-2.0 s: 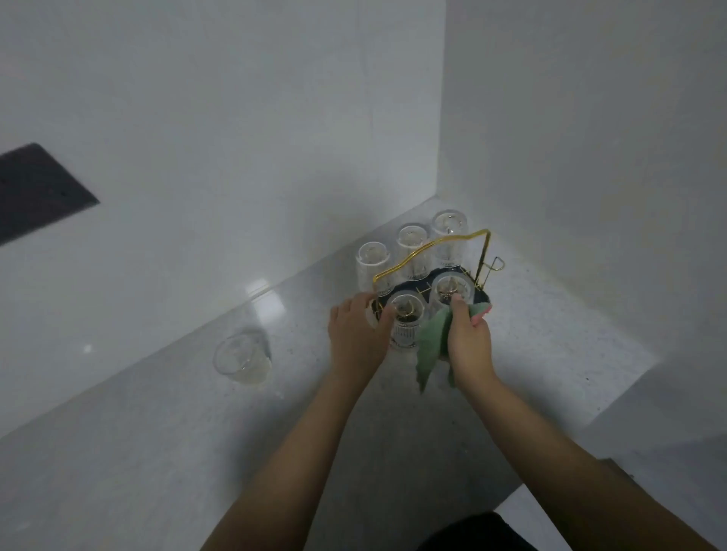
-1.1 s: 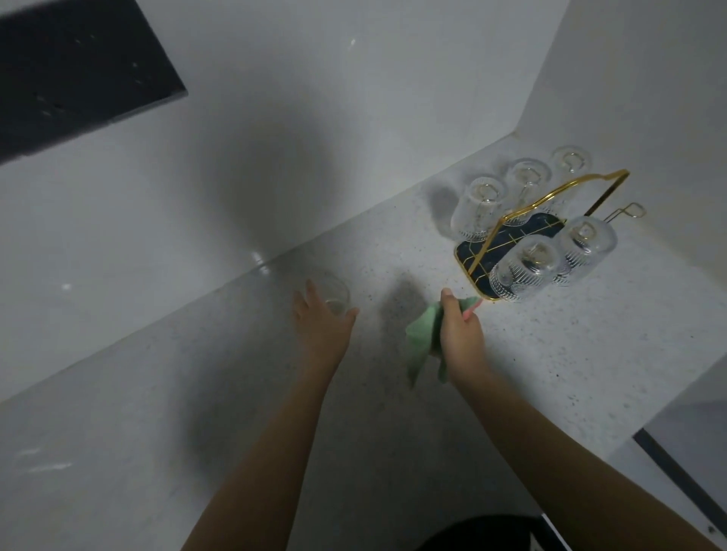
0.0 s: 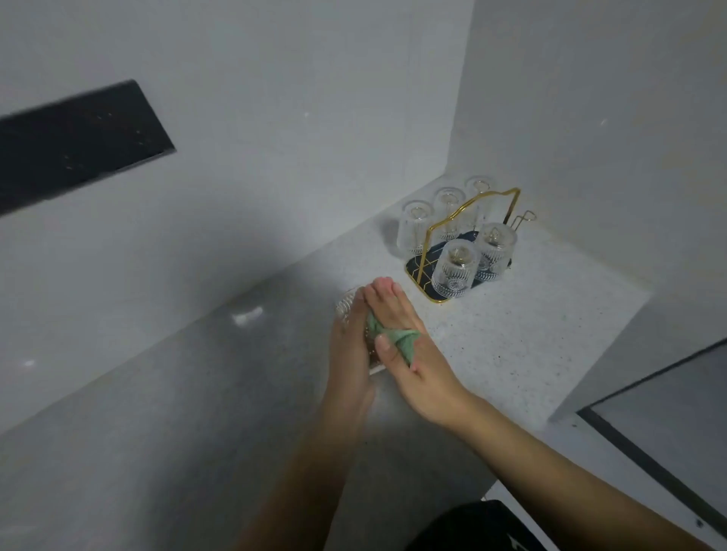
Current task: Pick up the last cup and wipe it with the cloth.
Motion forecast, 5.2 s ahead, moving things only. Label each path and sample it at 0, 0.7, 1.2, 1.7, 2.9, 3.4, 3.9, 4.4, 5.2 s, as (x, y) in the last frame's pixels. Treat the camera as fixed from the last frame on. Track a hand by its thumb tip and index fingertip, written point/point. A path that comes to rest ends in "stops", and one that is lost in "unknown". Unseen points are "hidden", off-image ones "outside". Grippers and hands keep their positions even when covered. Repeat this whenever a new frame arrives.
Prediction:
clear ribbed glass cup: (360, 326) (380, 332) (405, 333) (390, 343) (381, 316) (392, 321) (393, 318) (406, 332) (406, 370)
green and pink cloth: (394, 339) (431, 330) (456, 338) (437, 321) (435, 313) (440, 315) (445, 315) (450, 300) (444, 367)
left hand: (370, 291)/(392, 285) (370, 288)/(410, 293) (375, 286)/(416, 300) (386, 305)/(419, 303) (394, 295)/(401, 292) (389, 287)/(418, 285) (417, 294)/(426, 283) (420, 318)/(427, 303) (418, 328)/(448, 351)
right hand: (377, 326)/(372, 283) (409, 321)/(408, 273) (442, 299)/(443, 261) (426, 294)/(418, 255) (415, 293)/(415, 248) (433, 280)/(415, 246) (445, 284)/(436, 234) (467, 248)/(414, 245) (437, 405)/(396, 375)

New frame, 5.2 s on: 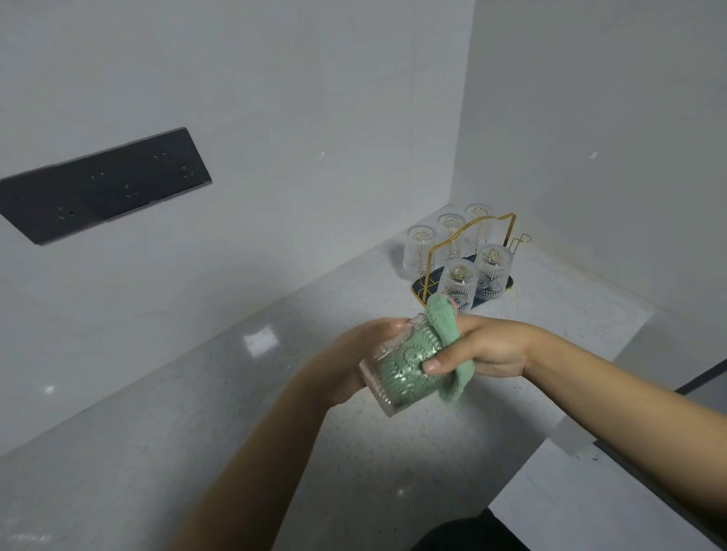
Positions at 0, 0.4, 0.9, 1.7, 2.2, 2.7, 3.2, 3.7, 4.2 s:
clear ribbed glass cup: (404, 365) (400, 343) (401, 333) (417, 331) (416, 335) (415, 336) (416, 333) (420, 381) (398, 320)
green and pink cloth: (434, 353) (429, 344) (434, 332) (452, 333) (451, 341) (449, 340) (451, 336) (449, 349) (461, 317)
left hand: (413, 324)/(440, 345) (394, 307)/(408, 320) (395, 305)/(411, 316) (419, 325)/(400, 302) (419, 341)/(403, 307) (413, 324)/(415, 314) (413, 321)/(415, 313) (444, 372)/(449, 362) (423, 309)/(432, 295)
right hand: (427, 383)/(393, 363) (398, 372)/(377, 354) (401, 363)/(391, 358) (425, 342)/(395, 327) (426, 340)/(398, 329) (420, 345)/(395, 330) (420, 352)/(400, 338) (444, 397)/(428, 380) (456, 286)/(440, 283)

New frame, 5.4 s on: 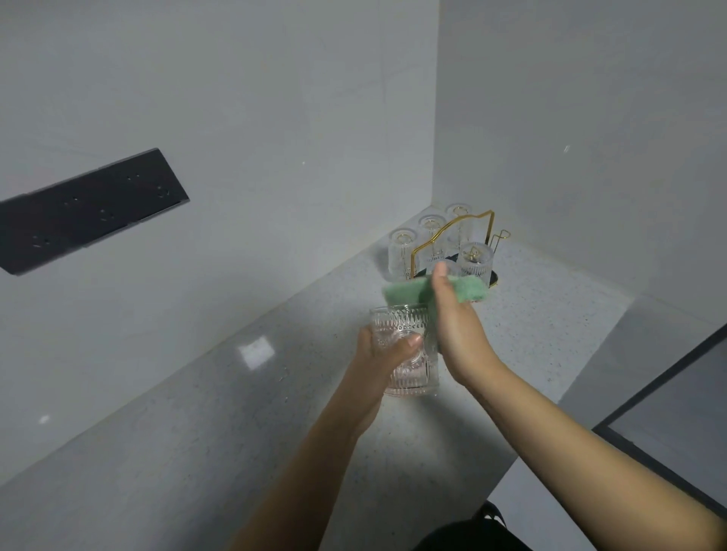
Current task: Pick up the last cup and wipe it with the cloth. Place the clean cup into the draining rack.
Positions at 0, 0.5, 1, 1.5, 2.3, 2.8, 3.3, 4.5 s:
clear ribbed glass cup: (404, 350) (419, 329) (420, 322) (437, 314) (496, 256) (503, 235) (496, 253) (474, 230)
green and pink cloth: (429, 298) (461, 286) (467, 286) (488, 277) (557, 236) (581, 234) (570, 242) (497, 236)
gold-handled cup draining rack: (448, 262) (448, 262) (448, 262) (448, 262) (448, 262) (448, 262) (448, 262) (428, 244)
left hand: (421, 340)/(405, 322) (427, 336)/(411, 320) (438, 337)/(406, 313) (462, 325)/(425, 301) (504, 245)/(492, 249) (534, 217)/(501, 199) (529, 239)/(498, 222) (447, 197)/(439, 206)
right hand: (431, 259)/(396, 288) (455, 257)/(440, 283) (464, 254)/(451, 287) (486, 247)/(473, 274) (552, 213)/(546, 234) (581, 218)/(574, 237) (569, 225)/(564, 239) (493, 208)/(491, 209)

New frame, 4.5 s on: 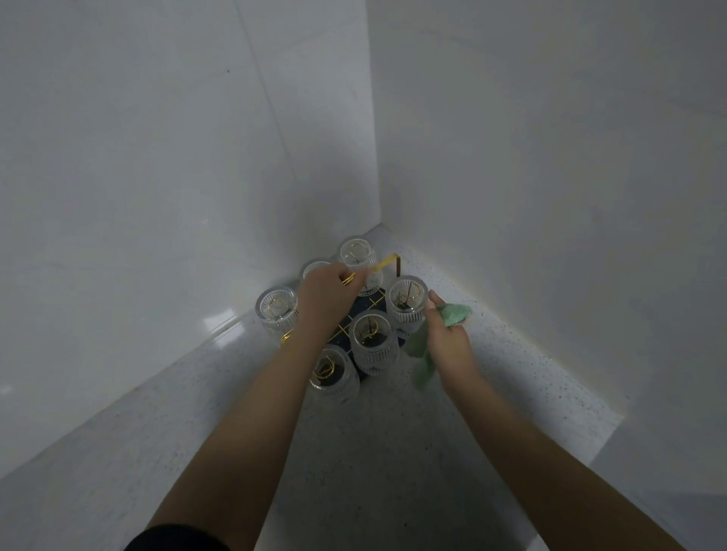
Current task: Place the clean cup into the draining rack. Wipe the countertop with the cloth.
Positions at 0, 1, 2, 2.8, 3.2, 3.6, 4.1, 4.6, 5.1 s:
green and pink cloth: (432, 339) (451, 413) outside (198, 510) (142, 447) (181, 527) outside (378, 457) (423, 406)
left hand: (364, 266)/(344, 291) (411, 406)/(411, 419) outside (189, 527)/(199, 492) (139, 464)/(137, 430) (176, 549)/(188, 499) outside (367, 480)/(377, 434) (420, 422)/(424, 383)
right hand: (428, 296)/(432, 286) (462, 373)/(427, 367) outside (199, 514)/(218, 477) (142, 458)/(148, 422) (186, 533)/(206, 490) outside (379, 470)/(395, 437) (424, 420)/(430, 383)

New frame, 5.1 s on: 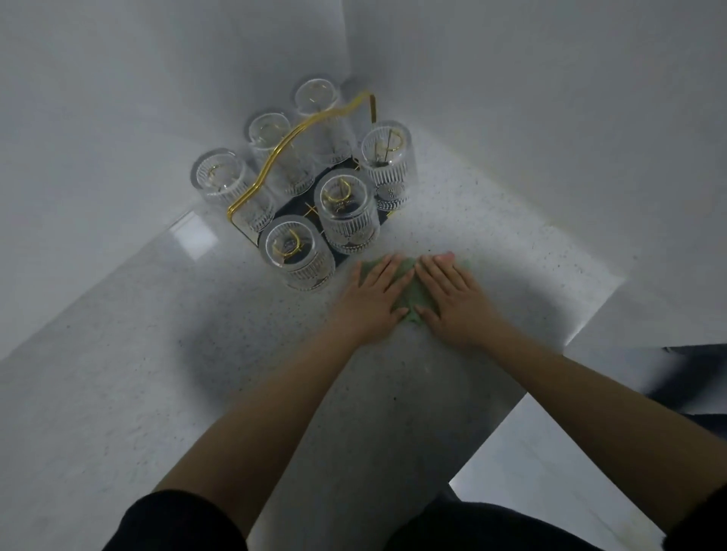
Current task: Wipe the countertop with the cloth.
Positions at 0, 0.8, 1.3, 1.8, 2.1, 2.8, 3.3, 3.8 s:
green and pink cloth: (410, 287) (433, 291) (467, 286) (447, 391) (443, 385) (439, 389) (472, 385) (474, 350)
left hand: (407, 304)/(411, 264) (382, 278)/(385, 276) (389, 281)/(394, 259) (388, 371)/(389, 352) (402, 363)/(384, 342) (417, 369)/(405, 379) (464, 348)/(464, 357) (462, 320)/(450, 325)
right hand: (413, 300)/(417, 264) (479, 254)/(474, 255) (536, 264)/(542, 268) (477, 349)/(472, 347) (468, 351)/(468, 325) (450, 373)/(438, 363) (483, 373)/(479, 372) (493, 351)/(500, 350)

